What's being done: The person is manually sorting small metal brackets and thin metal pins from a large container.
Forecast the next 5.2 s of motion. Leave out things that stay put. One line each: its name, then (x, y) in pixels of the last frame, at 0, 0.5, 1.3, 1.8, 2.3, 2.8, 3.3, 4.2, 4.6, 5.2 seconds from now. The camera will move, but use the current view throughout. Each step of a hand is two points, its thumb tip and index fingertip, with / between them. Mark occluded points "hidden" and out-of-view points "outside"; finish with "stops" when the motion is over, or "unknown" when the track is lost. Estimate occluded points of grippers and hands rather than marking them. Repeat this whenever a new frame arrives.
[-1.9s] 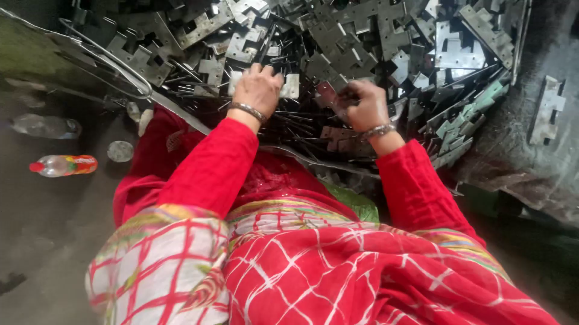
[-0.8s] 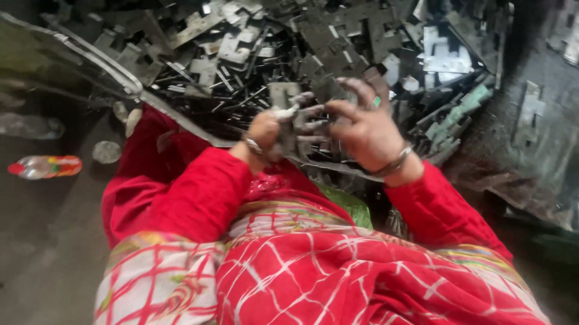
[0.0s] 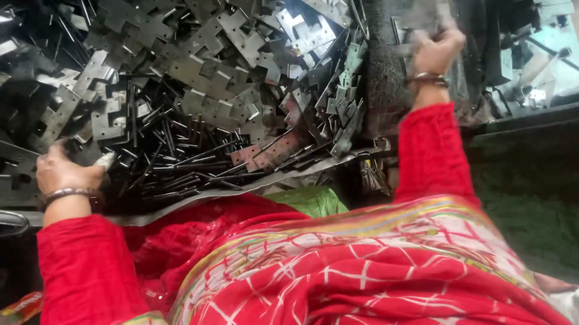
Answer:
notched metal hinge plate set: (429, 23) (404, 39) (330, 87) stops
notched metal hinge plate set: hidden (63, 118) (60, 131) (102, 147) (68, 145) (153, 156) (309, 61) (416, 59) stops
notched metal hinge plate set: hidden hidden hidden hidden hidden hidden hidden (110, 114) (108, 90) (152, 110)
left hand: (106, 160)/(63, 145) (113, 144)/(62, 141) (94, 127)/(64, 104) (109, 146)/(120, 140) (69, 136)/(81, 132) (123, 141)/(156, 117) (185, 130)/(162, 89) (134, 126)/(107, 105) (120, 100)/(116, 81) (149, 105)/(144, 83)
right hand: (426, 33)/(433, 17) (371, 37)/(367, 20) (220, 97)/(212, 82) (217, 112)/(215, 97) (225, 84)/(223, 82) (166, 119)/(155, 111) (316, 69)/(311, 53) (219, 120)/(204, 87) (222, 107)/(198, 83) (232, 123)/(222, 102)

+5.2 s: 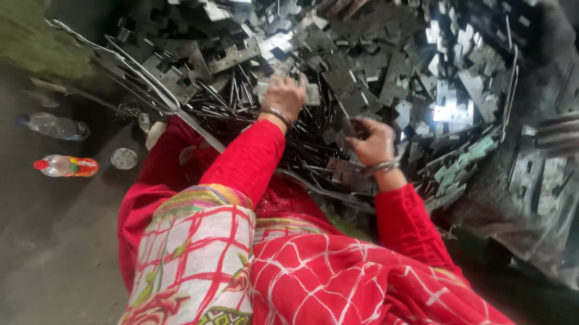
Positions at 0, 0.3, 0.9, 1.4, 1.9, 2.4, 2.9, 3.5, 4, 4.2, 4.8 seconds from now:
notched metal hinge plate set: (289, 93) (323, 107) (292, 90) (307, 129) (418, 130) (540, 167) (520, 159) hidden hidden hidden hidden
notched metal hinge plate set: hidden hidden hidden hidden hidden (295, 59) (322, 114) (284, 77) (320, 110) (306, 96) (332, 127)
left hand: (292, 88)/(300, 71) (321, 112)/(319, 109) (289, 108)/(298, 100) (307, 116)/(324, 117) (270, 109)/(270, 87) (273, 76)/(274, 72) (313, 124)/(305, 117) (280, 82)/(291, 58) (315, 118)/(320, 111) (312, 104)/(310, 99) (313, 107)/(328, 108)
right hand: (347, 138)/(351, 118) (367, 157)/(367, 142) (359, 144)/(358, 133) (313, 158)/(311, 125) (431, 148)/(428, 127) (528, 167)/(569, 159) (432, 129)/(436, 99) (440, 128)/(430, 108) (469, 92)/(469, 92) (507, 102)/(511, 94) (346, 137)/(347, 104)

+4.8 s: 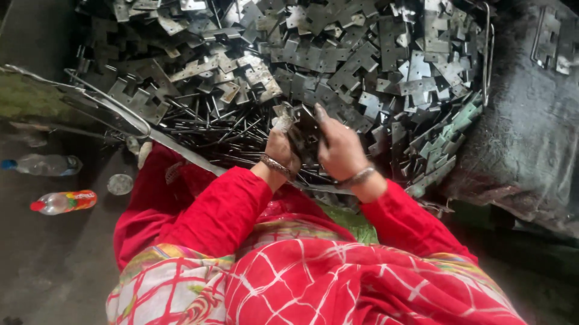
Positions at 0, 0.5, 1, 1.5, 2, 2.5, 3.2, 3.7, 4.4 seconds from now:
notched metal hinge plate set: (306, 131) (322, 124) (523, 110) (509, 114) (509, 114) (509, 114) hidden hidden hidden
notched metal hinge plate set: hidden hidden (284, 80) (217, 52) (270, 77) (287, 97) (271, 114) (416, 117) (506, 119)
left hand: (287, 111)/(303, 109) (315, 116)/(316, 113) (275, 100)/(282, 85) (240, 53)/(239, 50) (282, 92)/(284, 75) (285, 103)/(290, 97) (267, 102)/(276, 94) (255, 103)/(231, 80) (250, 70)/(253, 70)
right hand: (325, 137)/(318, 104) (341, 147)/(331, 118) (523, 135)/(526, 125) (341, 117)/(339, 88) (340, 121)/(344, 95) (381, 96)/(380, 91) (335, 118)/(334, 87) (430, 115)/(421, 104) (341, 137)/(326, 122)

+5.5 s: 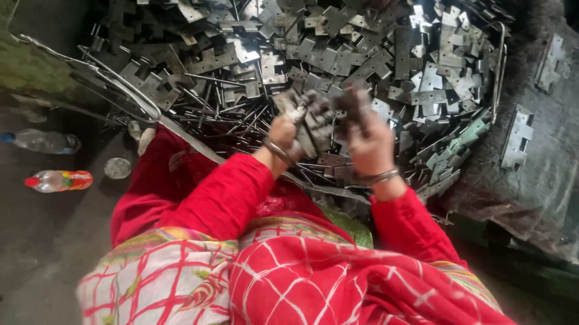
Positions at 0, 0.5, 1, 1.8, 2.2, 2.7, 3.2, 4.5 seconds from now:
notched metal hinge plate set: (303, 117) (396, 110) (569, 144) (531, 147) (531, 147) (531, 147) (531, 147) hidden
notched metal hinge plate set: hidden hidden hidden (239, 54) (265, 96) (303, 122) (401, 108) (519, 139)
left hand: (301, 103)/(314, 95) (261, 102)/(253, 78) (250, 85)/(247, 87) (256, 67)/(259, 56) (267, 98)/(272, 89) (300, 98)/(312, 106) (243, 98)/(228, 81) (262, 68)/(270, 50)
right hand: (347, 117)/(347, 93) (407, 132)/(404, 107) (550, 154)/outside (335, 99)/(326, 85) (371, 119)/(370, 94) (307, 144)/(310, 115) (406, 128)/(405, 104) (319, 101)/(319, 68)

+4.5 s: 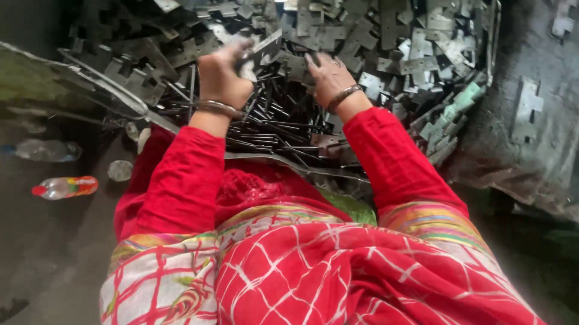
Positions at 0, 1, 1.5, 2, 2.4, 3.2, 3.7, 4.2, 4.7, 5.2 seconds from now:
notched metal hinge plate set: (261, 50) (216, 62) (241, 83) (393, 58) (530, 92) (512, 104) (512, 104) (512, 104) (512, 104) hidden
notched metal hinge plate set: hidden hidden hidden hidden hidden (204, 55) (288, 70) (282, 104) (394, 101) (556, 96)
left hand: (246, 60)/(252, 40) (226, 67)/(225, 59) (248, 71)/(260, 60) (300, 64)/(299, 43) (249, 81)/(253, 55) (221, 68)/(212, 20) (293, 83)/(288, 74) (290, 86)/(302, 94) (185, 58)/(156, 44) (136, 74)/(136, 66)
right hand: (312, 88)/(309, 52) (394, 86)/(370, 93) (338, 86)/(347, 54) (416, 86)/(419, 68) (527, 112)/(550, 91) (313, 105)/(311, 98) (379, 78)/(375, 76) (294, 132)/(284, 98) (408, 121)/(397, 93) (532, 130)/(555, 102)

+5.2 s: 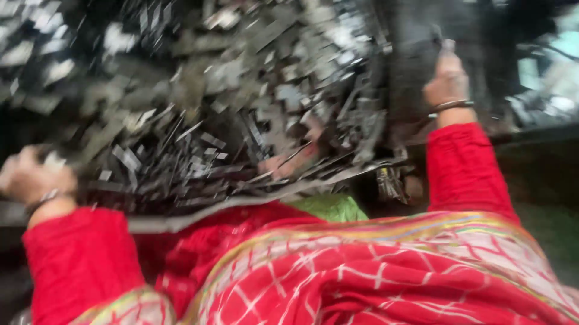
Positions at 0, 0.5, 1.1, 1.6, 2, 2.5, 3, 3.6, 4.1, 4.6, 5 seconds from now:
notched metal hinge plate set: (441, 45) (423, 79) (423, 79) hidden hidden hidden hidden hidden hidden hidden hidden
notched metal hinge plate set: (50, 161) (124, 102) (217, 144) (147, 119) (191, 175) (231, 150) (254, 139) (447, 58) (421, 72) stops
notched metal hinge plate set: hidden hidden hidden hidden hidden hidden hidden (149, 136) (97, 139) (234, 151) (191, 120)
left hand: (54, 171)/(49, 164) (136, 99)/(134, 95) (238, 139)/(233, 128) (177, 115)/(178, 114) (189, 147)/(198, 137) (128, 135)/(104, 140) (122, 133)/(113, 126) (160, 132)/(158, 127) (83, 147)/(90, 124) (243, 155)/(245, 153) (213, 125)/(210, 121)
right hand: (438, 79)/(444, 50) (277, 138)/(269, 119) (282, 119)/(279, 107) (295, 152)/(289, 138) (253, 144)/(242, 131) (258, 145)/(245, 124) (284, 142)/(271, 127) (434, 69)/(450, 42) (280, 155)/(261, 131) (305, 114)/(293, 108) (291, 110)/(284, 96)

